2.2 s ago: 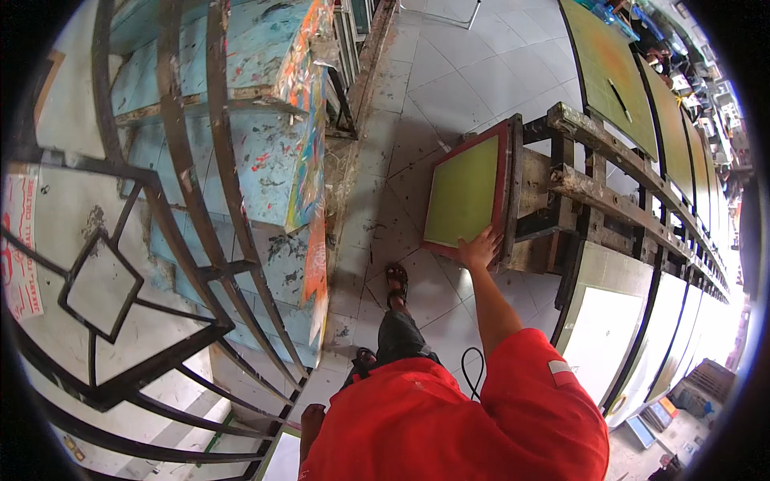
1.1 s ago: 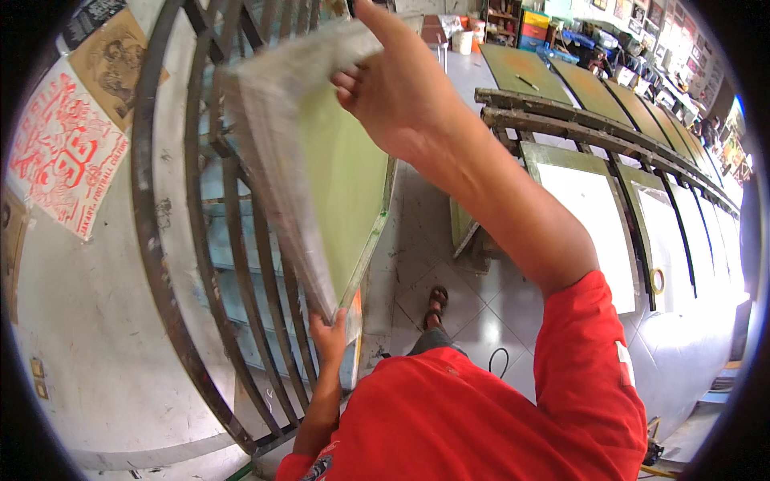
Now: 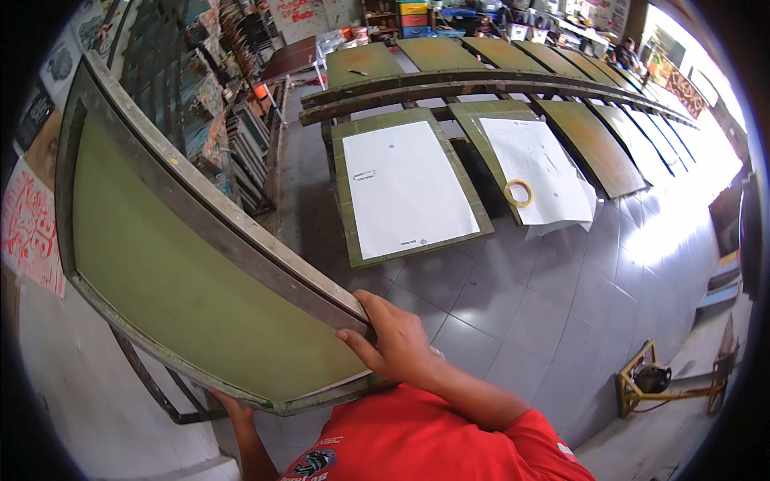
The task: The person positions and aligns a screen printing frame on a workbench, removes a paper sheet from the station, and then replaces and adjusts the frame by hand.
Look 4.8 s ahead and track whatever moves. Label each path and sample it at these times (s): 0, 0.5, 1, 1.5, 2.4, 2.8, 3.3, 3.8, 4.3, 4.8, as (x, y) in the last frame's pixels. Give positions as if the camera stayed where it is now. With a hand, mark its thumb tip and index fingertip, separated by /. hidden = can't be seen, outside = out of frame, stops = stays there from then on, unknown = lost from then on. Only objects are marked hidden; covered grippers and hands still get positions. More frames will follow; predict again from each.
metal screen printing frame with green mesh: (199, 271) (285, 196) (394, 179) (401, 183) (403, 189) stops
left hand: (206, 387)/(218, 369) (235, 328)/(243, 320) (325, 239)/(328, 242) (333, 237)/(337, 239) (336, 238)/(339, 240) (337, 238)/(339, 242) (336, 239)/(337, 243) (335, 241)/(337, 250) stops
right hand: (345, 330)/(357, 291) (430, 203)/(434, 189) (494, 191)/(497, 195) (485, 188)/(495, 193) (488, 196)/(498, 199) stops

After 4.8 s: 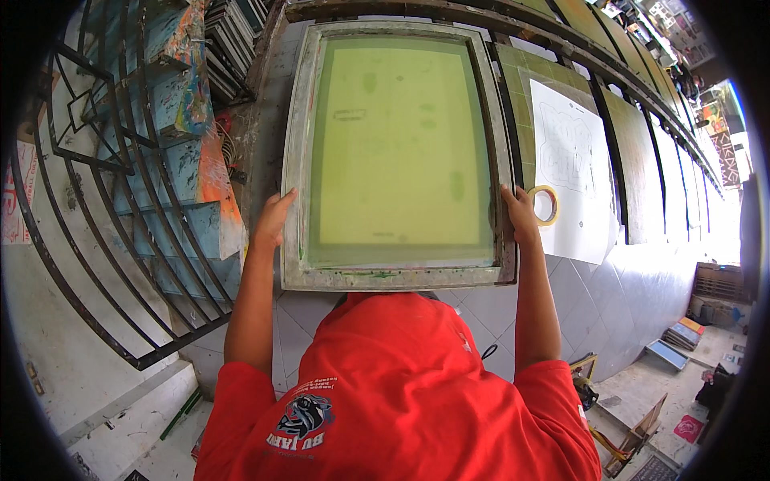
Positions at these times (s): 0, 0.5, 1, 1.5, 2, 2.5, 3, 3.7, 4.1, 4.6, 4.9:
metal screen printing frame with green mesh: (401, 147) (397, 144) (399, 145) (400, 145) (398, 144) (400, 143) (399, 139) (399, 138) (400, 139) (402, 140) (401, 131)
left hand: (295, 190)/(296, 193) (292, 191)/(295, 194) (296, 191)/(298, 194) (292, 191)/(298, 194) (297, 188)/(301, 192) (296, 187)/(291, 191) (297, 179)/(289, 185) (296, 179)/(293, 186) (299, 178)/(292, 184) (296, 178)/(301, 181) (285, 175)/(292, 184)
right hand: (503, 186)/(510, 189) (501, 185)/(508, 187) (505, 189)/(504, 191) (501, 187)/(510, 190) (502, 187)/(513, 189) (504, 183)/(515, 186) (504, 178)/(512, 181) (502, 179)/(509, 182) (503, 179)/(510, 183) (503, 178)/(511, 183) (512, 173)/(516, 177)

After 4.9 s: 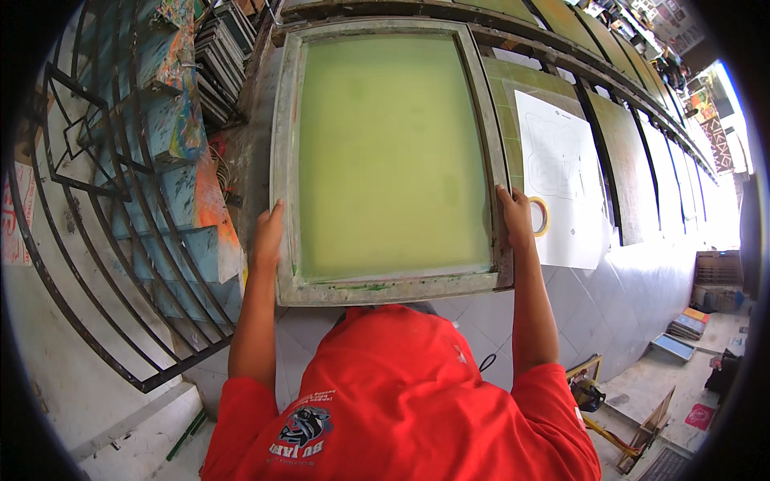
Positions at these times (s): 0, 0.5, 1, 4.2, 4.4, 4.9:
metal screen printing frame with green mesh: (390, 153) (390, 136) (393, 146) (385, 145) stops
left hand: (280, 201)/(287, 209) (263, 200)/(271, 206) (269, 208)/(277, 211) (295, 255)/(294, 249) (294, 254)/(294, 249) (294, 249)/(294, 244)
right hand: (501, 186)/(506, 190) (518, 184)/(515, 188) (518, 194)/(517, 196) (497, 218)/(512, 222) (493, 216)/(508, 218) (494, 216)/(508, 215)

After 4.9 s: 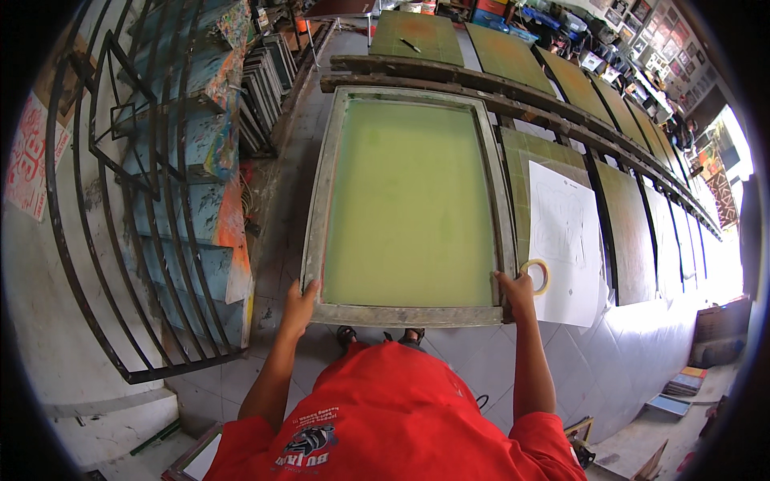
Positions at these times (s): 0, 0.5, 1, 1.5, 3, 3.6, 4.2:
right hand: (499, 274)/(512, 274) (492, 283)/(502, 283) (497, 283)/(506, 284) (500, 283)/(506, 284) (507, 284)/(501, 288) stops

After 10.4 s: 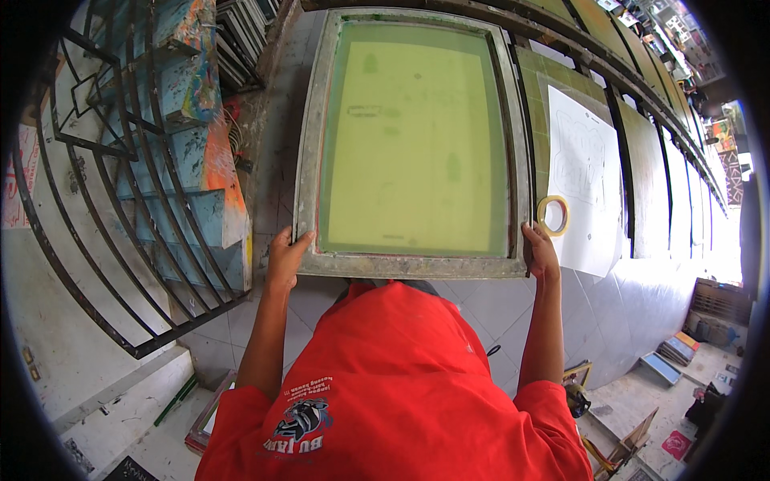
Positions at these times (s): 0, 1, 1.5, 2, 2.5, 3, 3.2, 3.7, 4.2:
right hand: (525, 223)/(517, 221) (524, 225)/(515, 221) (525, 225)/(516, 221) (525, 225)/(516, 223) (521, 227)/(522, 222) (487, 244)/(495, 220) (490, 249)/(498, 224) (493, 239)/(500, 216) (497, 224)/(536, 194)

